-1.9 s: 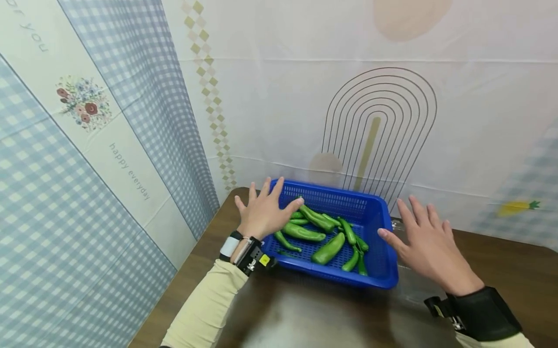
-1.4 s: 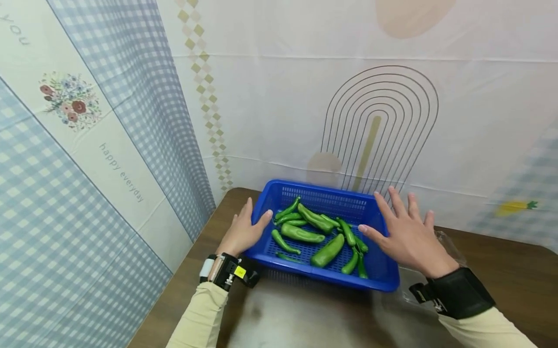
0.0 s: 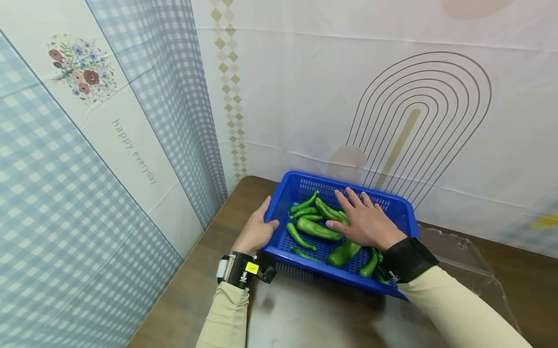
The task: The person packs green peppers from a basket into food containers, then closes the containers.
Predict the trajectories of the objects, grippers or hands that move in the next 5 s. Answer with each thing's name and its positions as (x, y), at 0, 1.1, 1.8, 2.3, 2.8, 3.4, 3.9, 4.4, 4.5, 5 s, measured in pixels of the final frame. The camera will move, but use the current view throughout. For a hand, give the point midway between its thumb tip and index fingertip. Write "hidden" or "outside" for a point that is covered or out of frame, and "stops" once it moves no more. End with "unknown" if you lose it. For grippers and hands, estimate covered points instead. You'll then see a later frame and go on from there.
right hand: (334, 207) (335, 219) (319, 214) (320, 219) (330, 220) (337, 223) (339, 224) (335, 228) stops

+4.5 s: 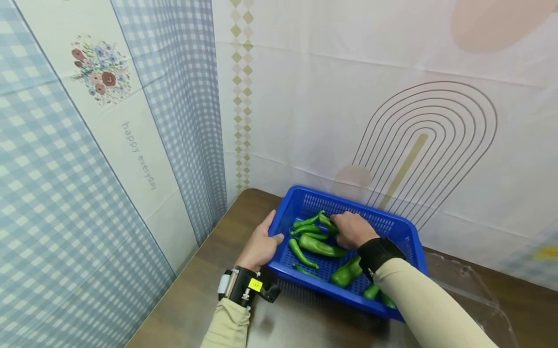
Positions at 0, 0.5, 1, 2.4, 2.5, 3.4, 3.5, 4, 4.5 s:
long green pepper: (331, 224) (333, 223) (343, 224) (352, 222) (354, 222) (360, 223) (360, 221) (366, 220) (372, 218)
right hand: (338, 231) (341, 231) (351, 232) (357, 230) (357, 230) (365, 231) (366, 231) (372, 229) (378, 225)

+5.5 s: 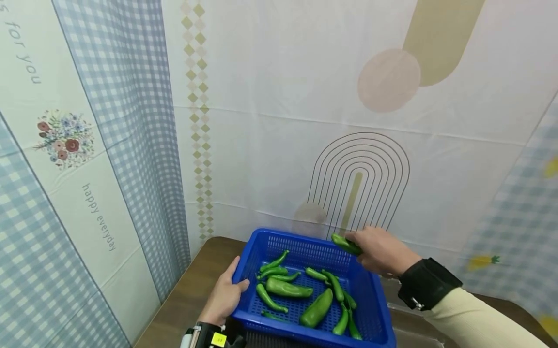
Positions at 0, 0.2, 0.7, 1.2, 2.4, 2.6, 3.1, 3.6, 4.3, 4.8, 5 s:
long green pepper: (349, 246) (353, 245) (363, 245) (374, 245) (390, 242) (392, 243) (399, 246) (406, 248) (411, 252) (414, 256) (416, 257)
right hand: (353, 254) (357, 254) (368, 254) (378, 254) (393, 251) (395, 251) (401, 253) (408, 255) (414, 259) (417, 265) (418, 265)

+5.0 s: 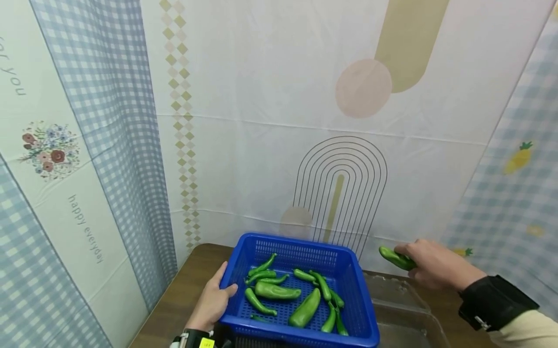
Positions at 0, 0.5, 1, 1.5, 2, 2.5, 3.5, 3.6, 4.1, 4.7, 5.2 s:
long green pepper: (399, 259) (404, 263) (407, 268) (408, 271) (407, 273) (406, 276) (400, 286) (399, 286) (397, 290) (397, 297) (399, 300)
right hand: (401, 267) (408, 271) (412, 277) (412, 281) (410, 282) (410, 286) (405, 292) (404, 293) (401, 297) (401, 304) (403, 307)

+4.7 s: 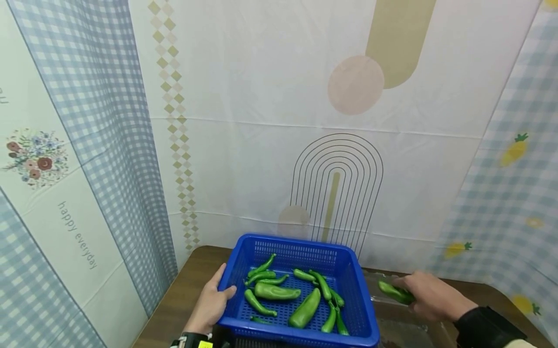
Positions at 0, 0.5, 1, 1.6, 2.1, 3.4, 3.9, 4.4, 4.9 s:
long green pepper: (398, 294) (400, 296) (399, 298) (396, 297) (396, 299) (394, 307) (393, 307) (392, 310) (392, 314)
right hand: (402, 301) (404, 304) (404, 306) (402, 305) (399, 306) (401, 314) (399, 316) (398, 318) (395, 321)

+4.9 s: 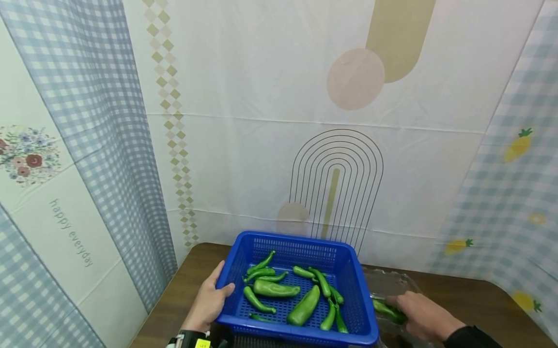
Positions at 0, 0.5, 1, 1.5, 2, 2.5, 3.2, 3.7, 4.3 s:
right hand: (394, 319) (391, 323) (392, 324) (392, 323) (392, 319) (392, 319) (391, 318) (360, 262) (275, 278)

